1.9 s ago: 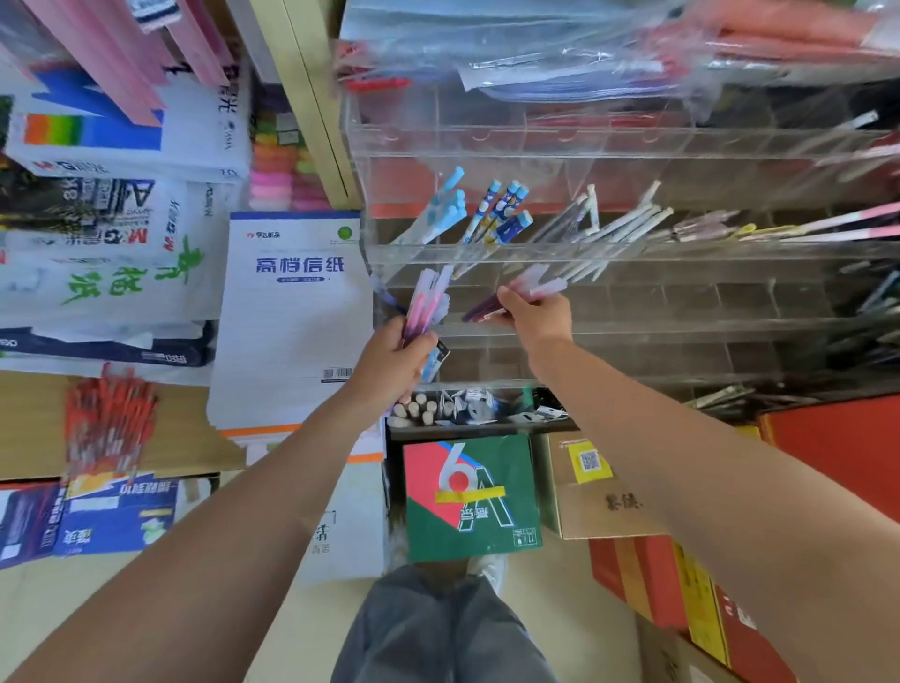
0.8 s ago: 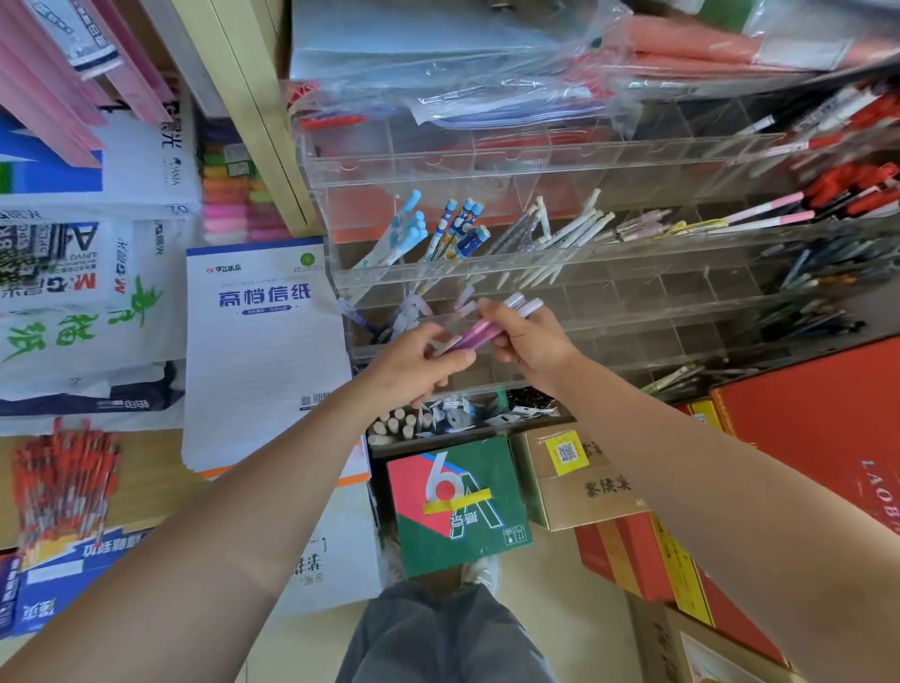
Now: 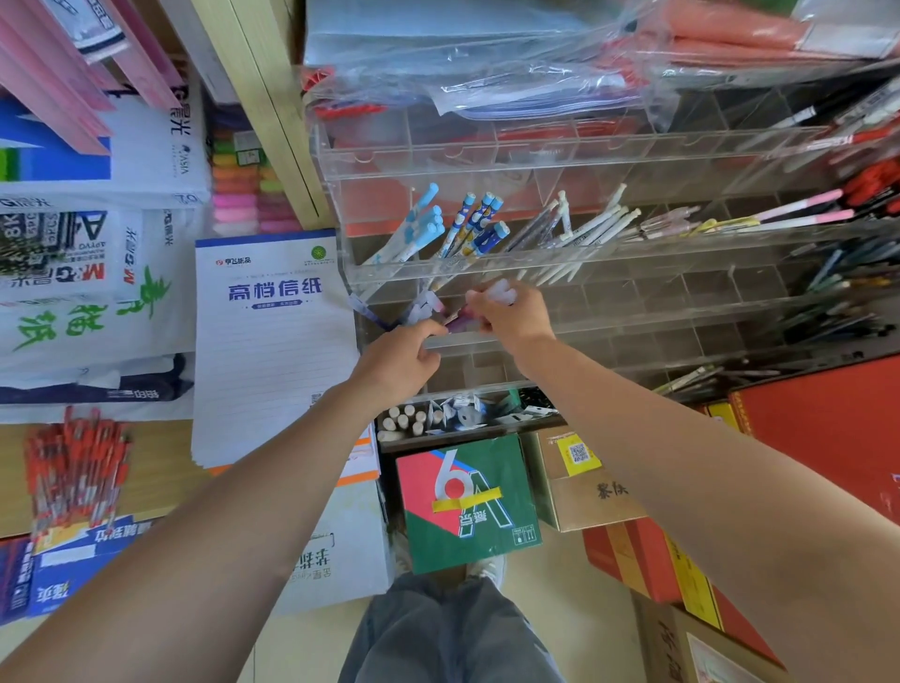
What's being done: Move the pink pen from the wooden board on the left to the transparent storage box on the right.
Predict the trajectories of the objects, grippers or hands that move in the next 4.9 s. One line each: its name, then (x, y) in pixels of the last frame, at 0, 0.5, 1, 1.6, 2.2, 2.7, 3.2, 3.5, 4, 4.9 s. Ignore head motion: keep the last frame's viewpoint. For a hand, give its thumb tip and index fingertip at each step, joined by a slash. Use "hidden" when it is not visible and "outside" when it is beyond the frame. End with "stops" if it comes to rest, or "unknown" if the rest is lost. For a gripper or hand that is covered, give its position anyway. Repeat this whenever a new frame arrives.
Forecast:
left hand: (437, 349)/(447, 326) (429, 352)/(440, 332) (263, 411)/(275, 413) outside outside outside outside outside outside outside
right hand: (470, 295)/(481, 302) (482, 328)/(495, 322) (298, 405)/(295, 414) outside outside outside outside outside outside outside

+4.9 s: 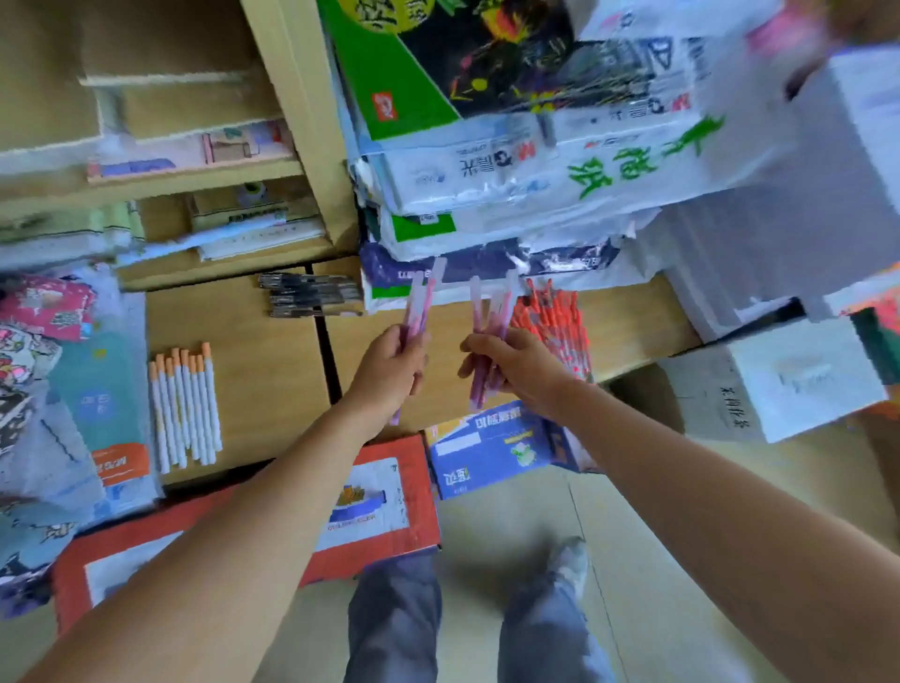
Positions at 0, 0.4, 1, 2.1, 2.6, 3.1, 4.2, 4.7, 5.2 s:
bunch of pink pens: (413, 327) (709, 345) outside outside outside outside outside outside outside
bunch of pink pens: (489, 342) (798, 352) outside outside outside outside stops
left hand: (423, 335)/(425, 350) (737, 344)/(732, 367) outside outside outside outside outside outside outside
right hand: (471, 342)/(466, 353) (765, 339)/(761, 354) outside outside outside outside outside outside outside

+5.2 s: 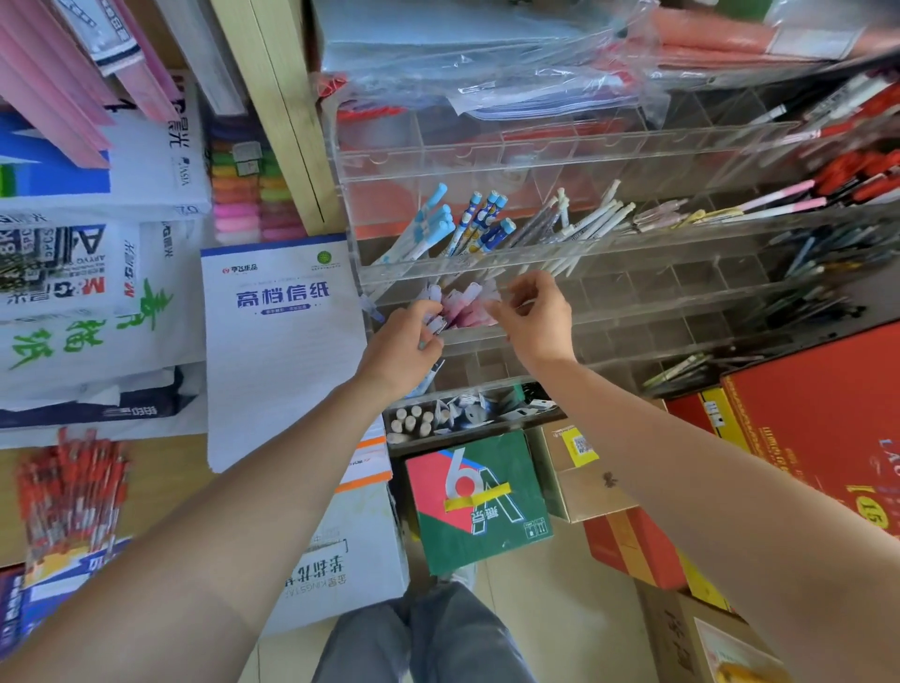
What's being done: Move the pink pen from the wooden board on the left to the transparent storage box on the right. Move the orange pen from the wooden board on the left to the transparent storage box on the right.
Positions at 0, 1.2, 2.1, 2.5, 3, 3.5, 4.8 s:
left hand: (438, 336)/(441, 310) outside outside outside outside outside outside
right hand: (489, 301)/(508, 294) outside outside outside outside outside outside

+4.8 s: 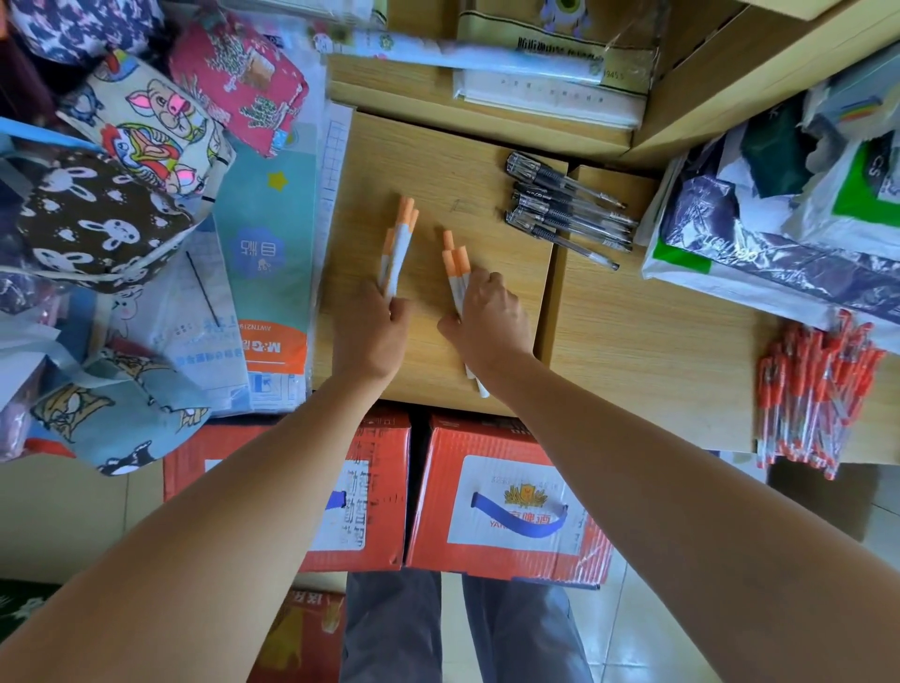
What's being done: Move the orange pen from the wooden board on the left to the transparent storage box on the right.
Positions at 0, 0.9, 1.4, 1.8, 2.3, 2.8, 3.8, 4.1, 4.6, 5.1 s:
bunch of orange-capped white pens: (394, 270) (519, 377) outside outside outside outside outside outside outside outside
bunch of orange-capped white pens: (463, 307) (613, 375) outside outside outside outside outside outside outside outside
left hand: (396, 294)/(391, 306) (525, 362)/(533, 378) (890, 612)/(862, 641) outside outside outside outside outside outside outside
right hand: (450, 312)/(473, 283) (589, 347)/(586, 364) outside outside outside outside outside outside outside outside

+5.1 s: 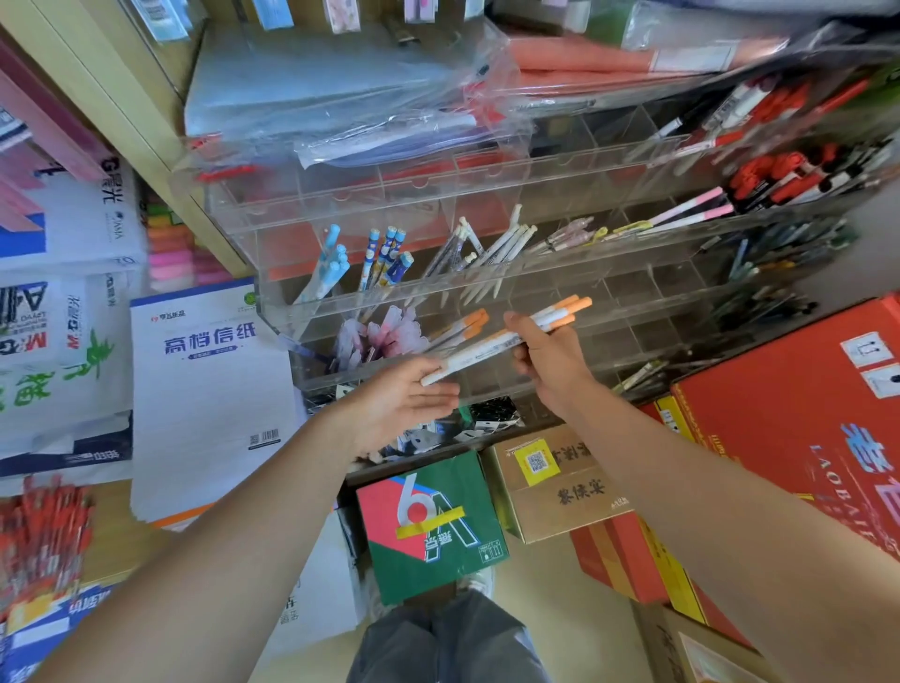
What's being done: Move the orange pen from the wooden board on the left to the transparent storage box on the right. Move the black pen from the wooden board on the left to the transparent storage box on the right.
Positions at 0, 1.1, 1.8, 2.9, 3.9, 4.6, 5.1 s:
bunch of orange-capped white pens: (506, 339) (452, 333) (462, 324) stops
left hand: (445, 366)/(450, 371) (402, 356)/(404, 353) (259, 426)/(268, 431) outside outside outside outside
right hand: (504, 317)/(520, 332) (460, 306)/(470, 304) (320, 420)/(310, 419) outside outside outside outside

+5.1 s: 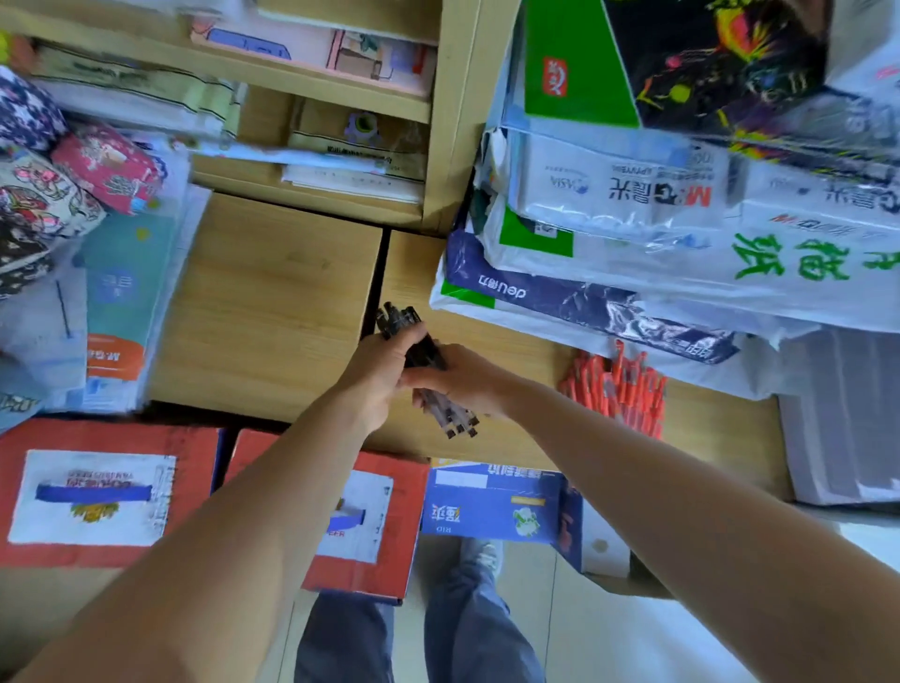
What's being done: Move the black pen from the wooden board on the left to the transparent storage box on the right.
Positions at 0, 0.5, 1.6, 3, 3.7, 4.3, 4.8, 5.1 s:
bunch of black pens: (426, 368) (617, 518) outside outside outside outside outside outside
left hand: (425, 327)/(428, 344) (571, 414)/(575, 439) outside outside outside outside outside outside
right hand: (398, 380)/(407, 385) (550, 479)/(544, 480) outside outside outside outside outside outside

